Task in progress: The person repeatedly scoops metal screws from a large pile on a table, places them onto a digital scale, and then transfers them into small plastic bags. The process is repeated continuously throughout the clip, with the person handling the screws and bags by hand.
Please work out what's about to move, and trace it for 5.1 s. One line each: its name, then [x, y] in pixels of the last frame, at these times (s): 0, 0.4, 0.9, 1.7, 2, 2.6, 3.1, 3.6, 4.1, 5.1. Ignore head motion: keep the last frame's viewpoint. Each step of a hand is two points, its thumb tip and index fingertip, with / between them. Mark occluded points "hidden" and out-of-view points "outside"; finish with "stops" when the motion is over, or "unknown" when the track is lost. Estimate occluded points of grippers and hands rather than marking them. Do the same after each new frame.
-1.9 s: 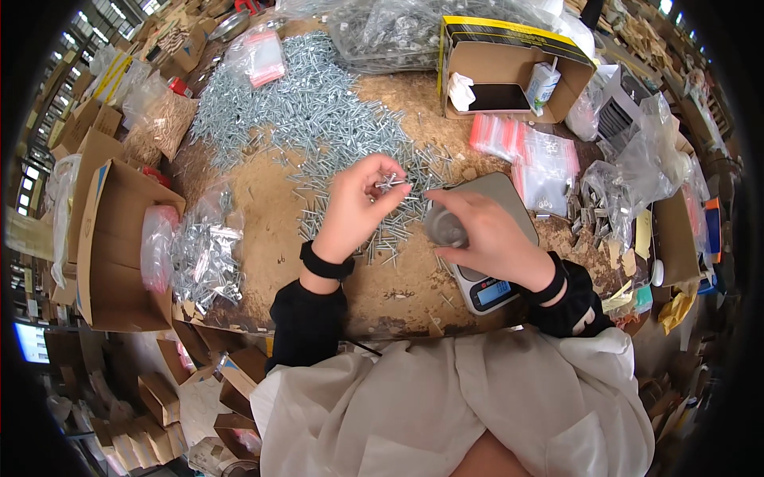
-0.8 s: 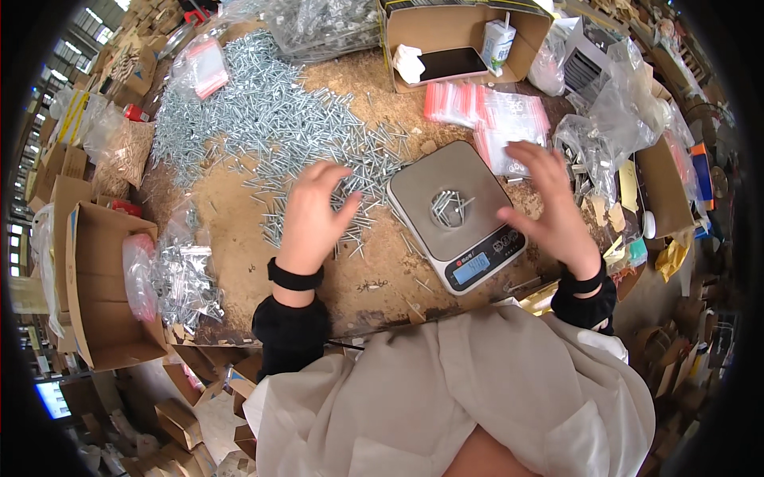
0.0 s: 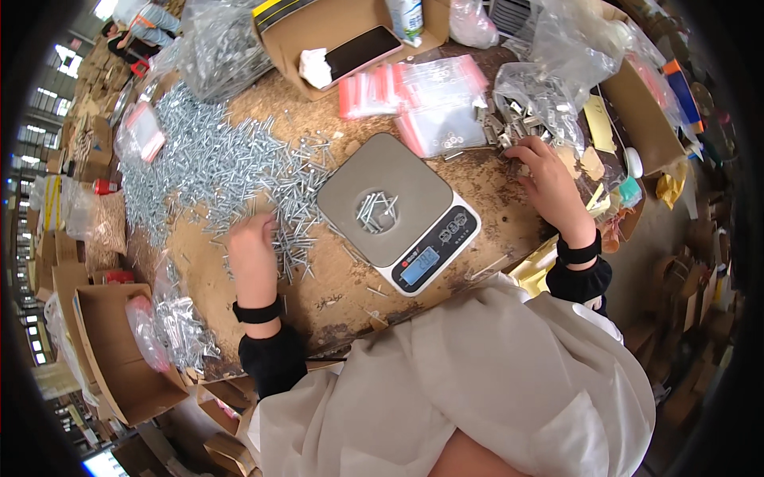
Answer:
small flat metal brackets: hidden hidden hidden hidden hidden [499, 158] [524, 153] [500, 145] [468, 148] [475, 156]
left hand: [265, 225]/[266, 217] [355, 199]/[361, 187] [372, 223]/[378, 201] [298, 210]/[308, 196] [300, 213]/[308, 197] [292, 204]/[285, 193] [303, 223]/[282, 217] [301, 223]/[282, 217] [283, 211]/[278, 220] [309, 206]/[302, 197]
right hand: [523, 178]/[512, 154] [518, 176]/[506, 143] [518, 172]/[509, 156] [507, 162]/[506, 148] [500, 155]/[502, 146] [503, 152]/[501, 148] [525, 136]/[517, 129] [516, 110]/[493, 114] [471, 156]/[468, 146] [476, 165]/[480, 156]

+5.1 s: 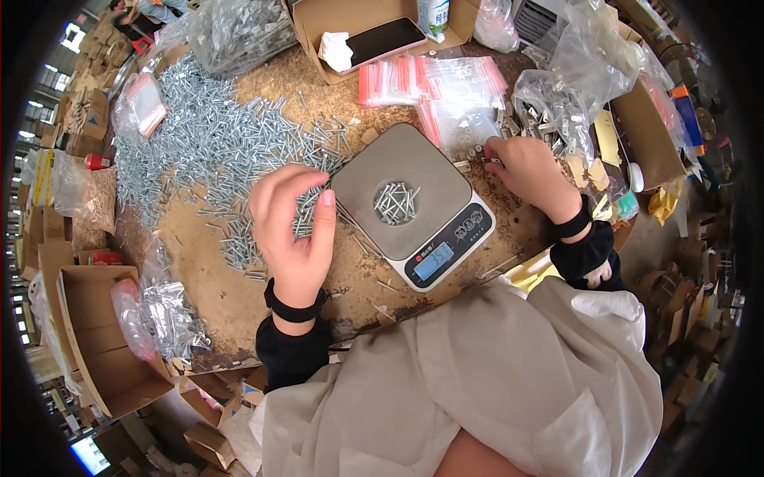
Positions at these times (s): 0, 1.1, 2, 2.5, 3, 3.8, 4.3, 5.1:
small clear zip bag: hidden hidden [370, 176] [339, 192] [343, 206] [345, 190] [318, 201] [330, 213]
small flat metal brackets: [488, 156] [389, 203] hidden hidden hidden hidden hidden [394, 199]
left hand: [326, 191]/[320, 180] [327, 190]/[323, 183] [355, 203]/[347, 192] [353, 232]/[342, 232] [384, 259]/[364, 250] [351, 240]/[342, 240] [388, 239]/[365, 225] [347, 198]/[336, 190]
right hand: [489, 165]/[494, 157] [441, 168]/[426, 165] [391, 168]/[404, 153] [366, 243]/[379, 219] [379, 259]/[389, 241] [385, 211]/[398, 202] [375, 225]/[355, 204] [414, 220]/[367, 153]

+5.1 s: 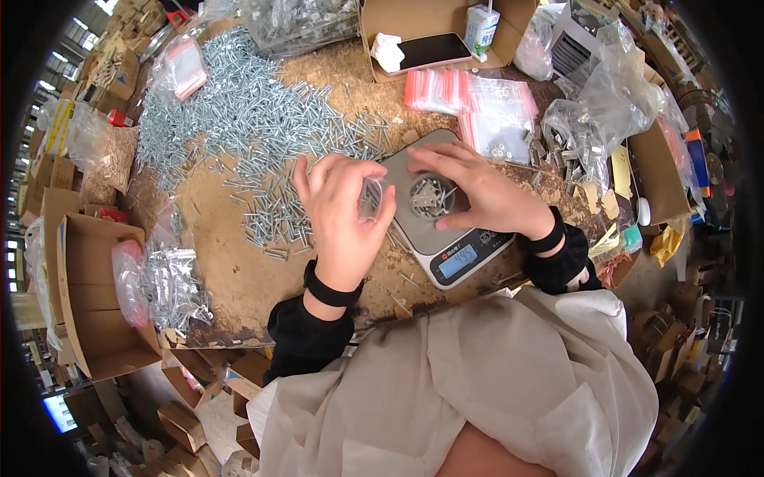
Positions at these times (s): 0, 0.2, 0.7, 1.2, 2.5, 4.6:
small clear plastic cup: [432, 197] [439, 187] [445, 218] [457, 189] [456, 201] [456, 201]
small clear zip bag: [370, 199] [386, 203] [417, 224] [413, 212] [448, 254] hidden
handful of silver screws: [430, 199] [436, 190] [423, 204] [411, 217] hidden hidden
left hand: [387, 189]/[381, 178] [395, 203]/[394, 181] [456, 250]/[454, 193] [431, 231]/[435, 178] [437, 257]/[438, 258] [316, 225]/[307, 202]
right hand: [442, 221]/[412, 149] [450, 215]/[427, 134] [442, 241]/[420, 147] [463, 211]/[450, 149] [458, 262]/[470, 264] [467, 218]/[463, 151]

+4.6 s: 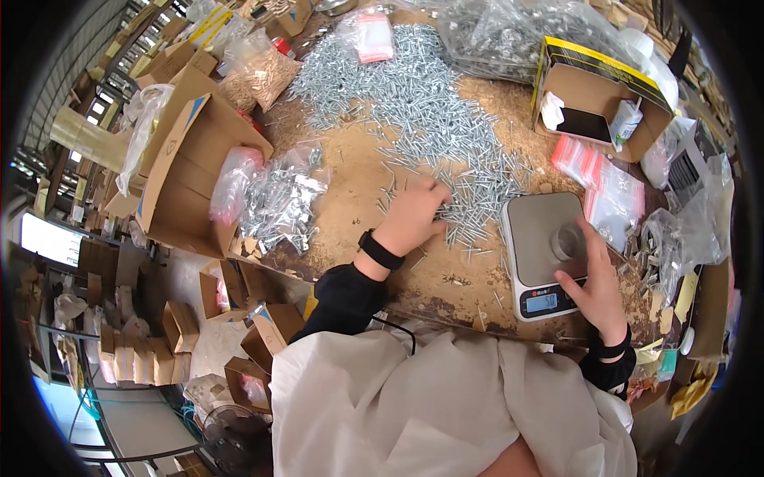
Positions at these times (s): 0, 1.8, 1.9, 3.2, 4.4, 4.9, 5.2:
handful of silver screws: [441, 207] [553, 252] stops
small flat metal bracket: hidden hidden hidden hidden [587, 247] [612, 252] [560, 245]
left hand: [442, 221]/[445, 199] [550, 251]/[560, 232] [549, 249]/[559, 230] [459, 215]/[453, 193] [518, 191]/[510, 188] [514, 189]/[506, 189] [510, 188]/[501, 187]
right hand: [563, 272]/[583, 217] [559, 268]/[577, 215] [564, 267]/[583, 214] [615, 271]/[623, 261] [590, 254]/[591, 243] [616, 253]/[618, 251] [581, 250]/[586, 241]

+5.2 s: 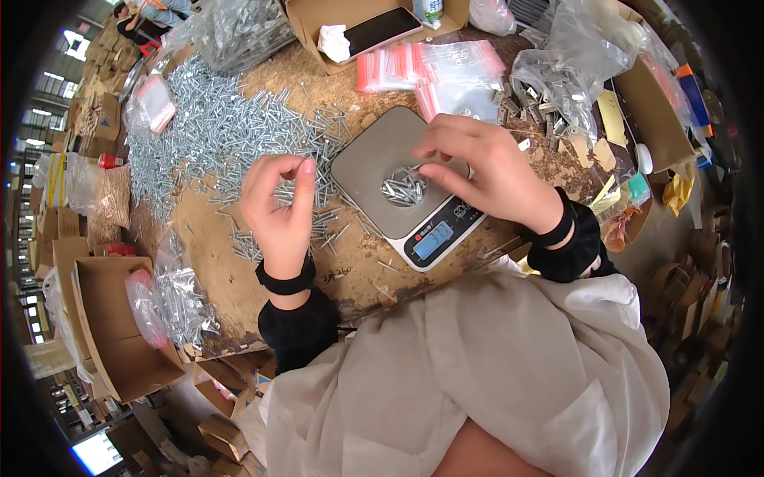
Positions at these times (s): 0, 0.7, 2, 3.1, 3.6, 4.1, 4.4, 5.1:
small clear zip bag: hidden hidden hidden [363, 175] [365, 229] [369, 263] [371, 265] [365, 246]
left hand: [309, 162]/[300, 168] [312, 169]/[306, 175] [322, 172]/[313, 178] [362, 200]/[352, 199] [385, 254]/[366, 235] [391, 263]/[377, 250] [372, 259]/[390, 246] [379, 234]/[368, 227]
right hand: [433, 164]/[432, 152] [559, 160]/[554, 149] [458, 150]/[451, 143] [389, 177]/[392, 159] [384, 235]/[370, 221] [391, 249]/[381, 237] [395, 247]/[394, 240] [405, 266]/[390, 253]

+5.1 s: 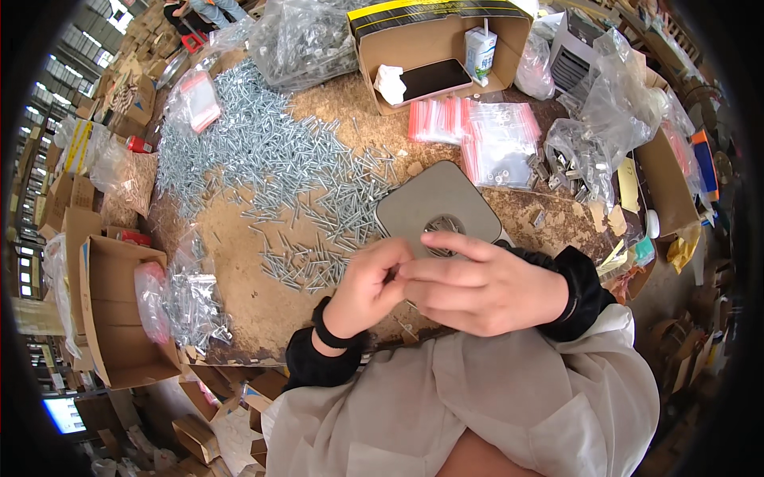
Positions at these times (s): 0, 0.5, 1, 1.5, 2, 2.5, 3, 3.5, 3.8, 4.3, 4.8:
small clear plastic cup: [443, 234] [443, 234] [443, 234] [461, 235] [469, 248] [483, 222] [456, 203] stops
small clear zip bag: [405, 286] [406, 289] [377, 257] [414, 247] [443, 257] [452, 260] [416, 256] [443, 257] [456, 261] [456, 266] [442, 268]
handful of silver screws: [442, 230] [442, 230] [442, 230] [459, 239] [449, 257] [454, 261] [422, 257] [446, 253] [461, 260] hidden hidden
left hand: [416, 276]/[408, 269] [418, 292]/[409, 250] [420, 277]/[398, 244] [435, 259]/[425, 231] [473, 277]/[468, 233] [471, 280]/[471, 245] [447, 264]/[413, 178] [454, 259]/[445, 243] [442, 252]/[435, 247] [454, 262]/[444, 258] [419, 260]/[408, 258]
right hand: [439, 308]/[429, 296] [437, 307]/[435, 299] [455, 254]/[439, 170] [457, 263]/[438, 180] [456, 275]/[431, 207] [480, 228]/[447, 188] [452, 269]/[428, 228] [459, 270]/[473, 252] [465, 266]/[482, 248] [453, 267]/[467, 258] [470, 267]/[478, 263]

